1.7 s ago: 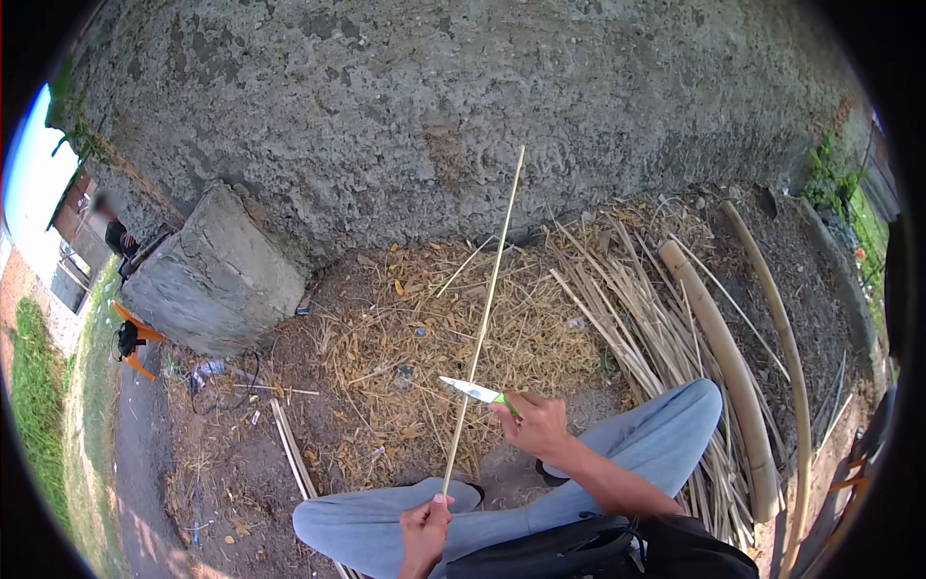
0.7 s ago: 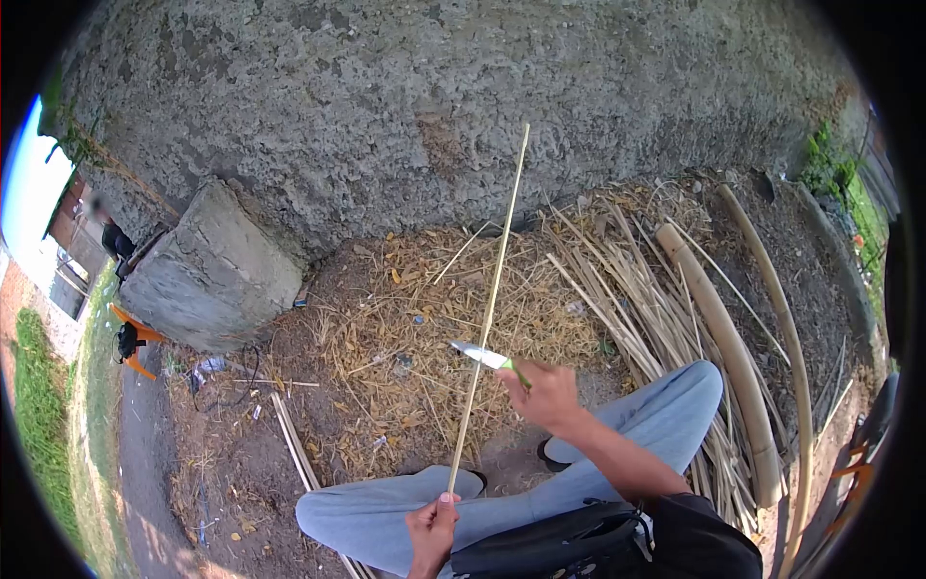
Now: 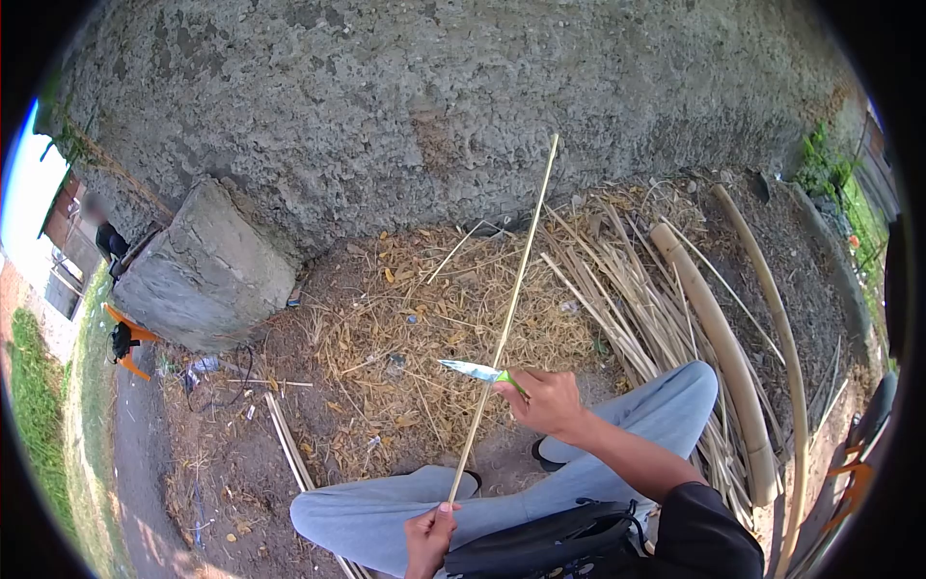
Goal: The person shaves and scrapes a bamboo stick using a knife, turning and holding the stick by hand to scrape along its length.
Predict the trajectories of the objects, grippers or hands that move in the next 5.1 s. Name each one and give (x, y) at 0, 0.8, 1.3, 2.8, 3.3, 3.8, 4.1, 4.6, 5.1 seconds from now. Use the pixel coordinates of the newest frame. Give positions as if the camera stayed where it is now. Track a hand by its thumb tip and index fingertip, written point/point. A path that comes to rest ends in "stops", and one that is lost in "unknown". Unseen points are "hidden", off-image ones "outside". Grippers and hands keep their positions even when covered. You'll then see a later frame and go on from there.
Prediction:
long thin bamboo strip: (508, 324) (500, 320) (498, 314) (505, 319) (512, 338) (514, 344) (525, 350) (500, 374) (503, 373)
knife with green handle: (495, 375) (489, 429) (497, 411) (502, 386) (545, 306) (559, 292) (570, 308) (557, 312) (589, 309)
left hand: (447, 508)/(457, 519) (459, 458)/(474, 467) (459, 462)/(469, 480) (442, 503)/(452, 516) (429, 528)/(433, 544) (422, 543)/(428, 561) (414, 537)/(419, 546) (365, 526)/(364, 528) (414, 465)/(383, 431)
right hand: (498, 388)/(512, 381) (491, 440)/(500, 428) (501, 418)/(512, 410) (518, 367)/(529, 365) (542, 322)/(553, 322) (570, 284)/(578, 289) (562, 305)/(558, 317) (530, 324)/(531, 340) (562, 314)/(559, 330)

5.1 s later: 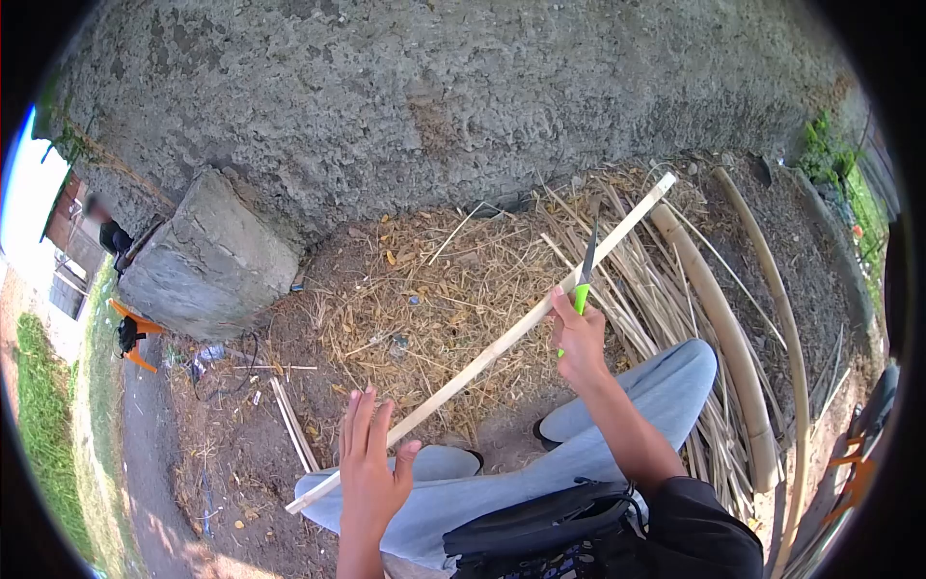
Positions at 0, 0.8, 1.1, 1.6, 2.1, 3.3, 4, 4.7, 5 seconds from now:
long thin bamboo strip: (499, 347) (505, 340) (481, 341) (472, 349) (491, 351) (490, 352) (488, 363) (495, 361) (490, 371)
knife with green handle: (583, 284) (497, 391) (491, 398) (495, 371) (524, 332) (526, 328) (534, 316) (533, 328) (507, 367)
left hand: (411, 437)/(381, 404) (447, 424)/(457, 449) (435, 434)/(446, 460) (435, 447)/(446, 471) (438, 466)/(447, 490) (435, 497)/(440, 520) (430, 510)/(434, 529) (430, 510)/(434, 531) (425, 515)/(428, 537)
right hand: (557, 288)/(554, 304) (506, 396)/(507, 387) (493, 406)/(500, 395) (492, 389)/(502, 383) (511, 358)/(520, 359) (526, 334)/(535, 340) (529, 329)/(535, 334) (536, 324)/(544, 327) (519, 347)/(527, 346)

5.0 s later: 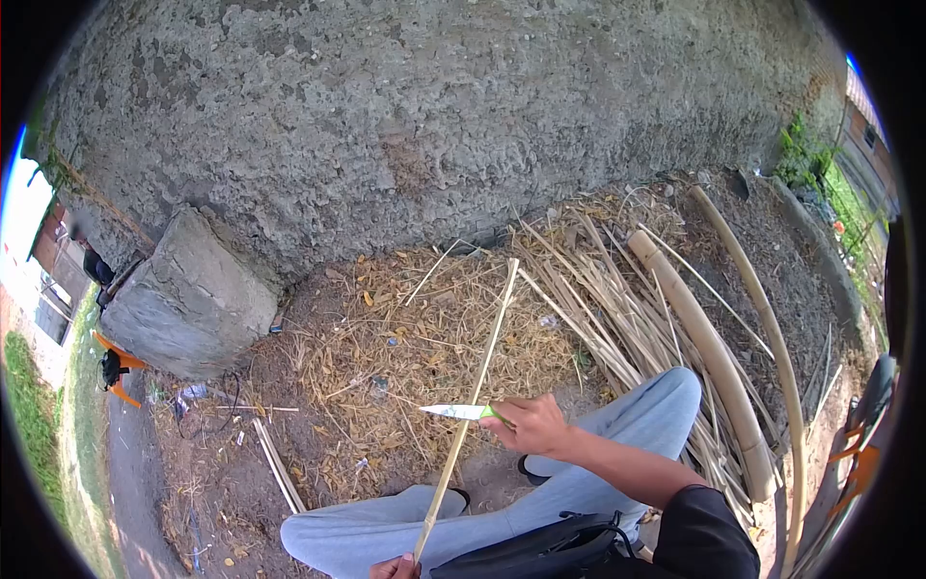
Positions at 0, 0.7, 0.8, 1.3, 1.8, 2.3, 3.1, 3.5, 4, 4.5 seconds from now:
long thin bamboo strip: (467, 415) (463, 429) (463, 423) (462, 434) (492, 423) (459, 422) (469, 427) (472, 430) (466, 422) (452, 422)
knife with green handle: (483, 413) (514, 342) (488, 394) (512, 353) (533, 336) (517, 365) (500, 381) (541, 338) (483, 433) (469, 469)
left hand: (410, 558)/(414, 578) (406, 566)/outside (408, 565)/outside (412, 573)/outside outside (401, 564)/outside (410, 573)/outside (413, 562)/(416, 568) (434, 546)/(431, 546) (425, 527)/(432, 522)
right hand: (494, 393)/(503, 391) (511, 356)/(521, 358) (492, 398)/(503, 392) (510, 363)/(520, 362) (528, 338)/(542, 355) (520, 370)/(522, 376) (500, 390)/(514, 388) (543, 338)/(536, 359) (488, 438)/(492, 440) (471, 477)/(476, 471)

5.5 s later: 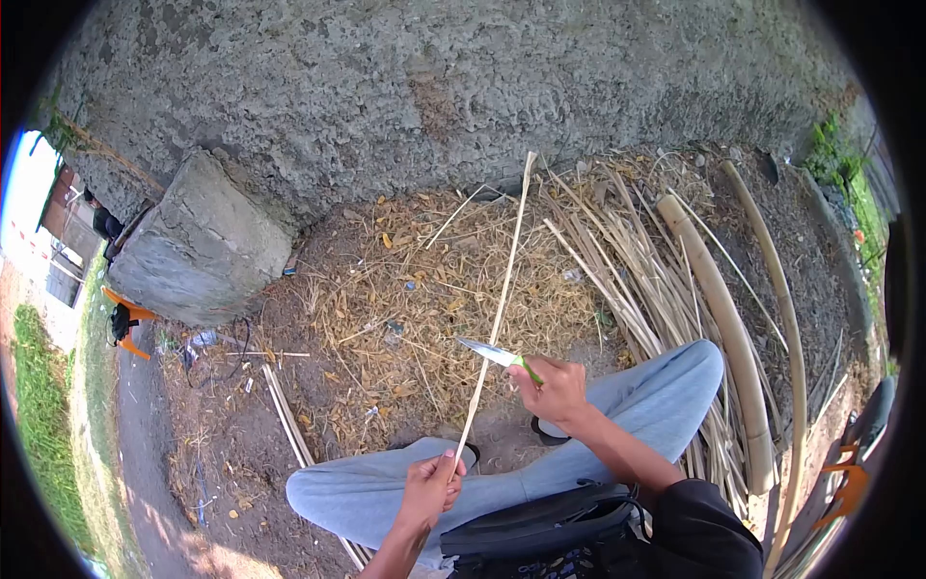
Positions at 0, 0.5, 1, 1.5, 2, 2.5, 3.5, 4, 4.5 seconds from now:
long thin bamboo strip: (491, 350) (489, 353) (490, 351) (484, 360) (487, 362) (495, 384) (477, 338) (494, 345) (509, 361)
knife with green handle: (515, 360) (524, 335) (492, 394) (515, 330) (510, 344) (559, 270) (507, 359) (506, 364) (550, 300)
left hand: (449, 452)/(461, 475) (443, 467)/(456, 490) (439, 473)/(450, 495) (436, 494)/(441, 514) (430, 509)/(431, 530) (426, 517)/(429, 538) (441, 467)/(455, 491) (447, 482)/(453, 502) (435, 505)/(436, 525)
right hand: (504, 385)/(517, 381) (520, 346)/(534, 353) (494, 402)/(505, 394) (514, 342)/(528, 345) (509, 355)/(521, 350) (561, 271)/(572, 287) (506, 371)/(521, 369) (505, 376)/(522, 371) (550, 308)/(559, 319)

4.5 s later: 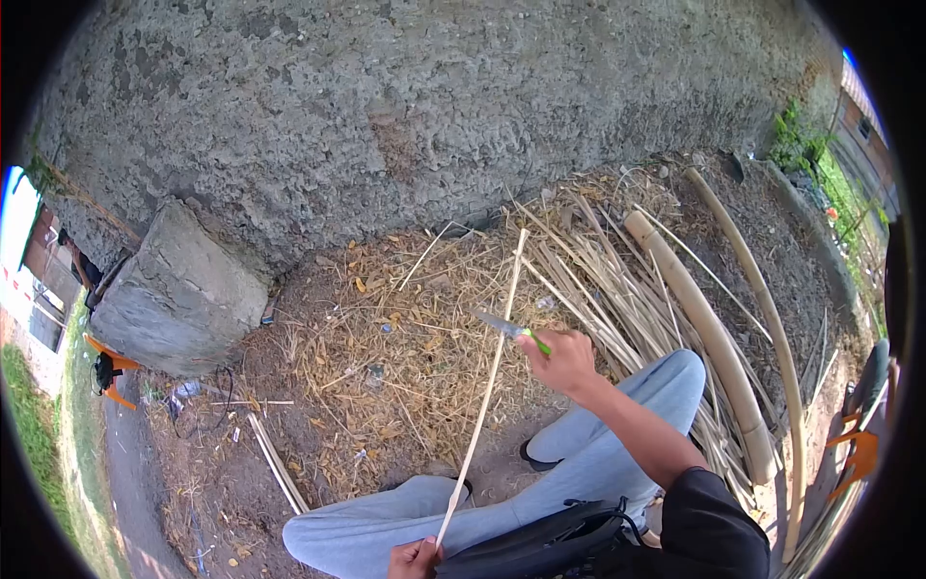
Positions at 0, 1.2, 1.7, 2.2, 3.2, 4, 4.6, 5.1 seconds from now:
long thin bamboo strip: (488, 395) (490, 409) (502, 415) (485, 410) (480, 411) (453, 381) (456, 387) (460, 386)
knife with green handle: (521, 333) (533, 326) (550, 319) (543, 327) (529, 330) (467, 466) stops
left hand: (431, 540)/(434, 559) (426, 551)/(433, 568) (431, 557)/(434, 574) (425, 555)/(430, 575) (424, 567)/outside (424, 534)/(433, 549) (428, 541)/(438, 557) (434, 536)/(442, 550)
right hand: (521, 341)/(532, 350) (531, 336)/(546, 343) (549, 330)/(560, 335) (542, 335)/(556, 347) (527, 338)/(540, 339) (474, 470)/(485, 458) (465, 458)/(481, 448) (468, 458)/(479, 450)

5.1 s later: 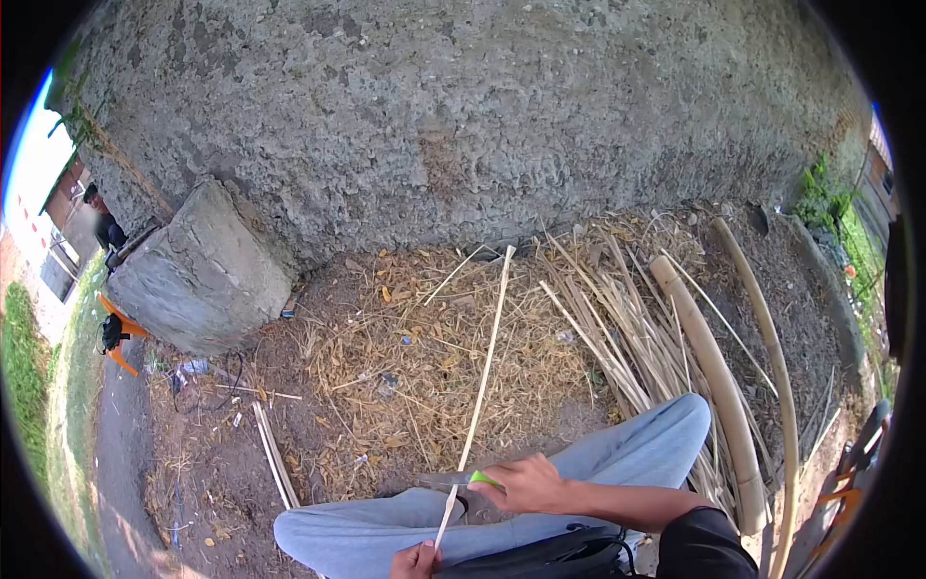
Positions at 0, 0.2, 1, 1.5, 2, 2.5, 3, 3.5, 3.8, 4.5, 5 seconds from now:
long thin bamboo strip: (479, 405) (474, 410) (496, 427) (493, 426) (492, 429) (491, 422) (476, 405) (482, 402) (490, 410) (492, 446) (480, 427)
knife with green handle: (472, 478) (506, 397) (542, 350) (544, 343) (546, 341) (531, 362) (513, 393) (492, 438) (535, 367) (574, 323) (597, 331)
left hand: (432, 546)/(437, 561) (428, 547)/(432, 568) (421, 561)/(427, 575) (419, 569)/outside (418, 566)/outside (418, 557)/(426, 568) (434, 544)/(435, 557) (428, 549)/(431, 559) (427, 560)/(432, 568) (411, 577)/outside (408, 566)/(406, 569)
right hand: (480, 474)/(490, 468) (501, 414)/(512, 413) (541, 357)/(552, 367) (547, 349)/(559, 355) (544, 350)/(555, 352) (531, 370)/(544, 373) (511, 404)/(526, 407) (493, 447)/(511, 441) (531, 379)/(545, 384) (572, 327)/(584, 341) (602, 329)/(581, 345)

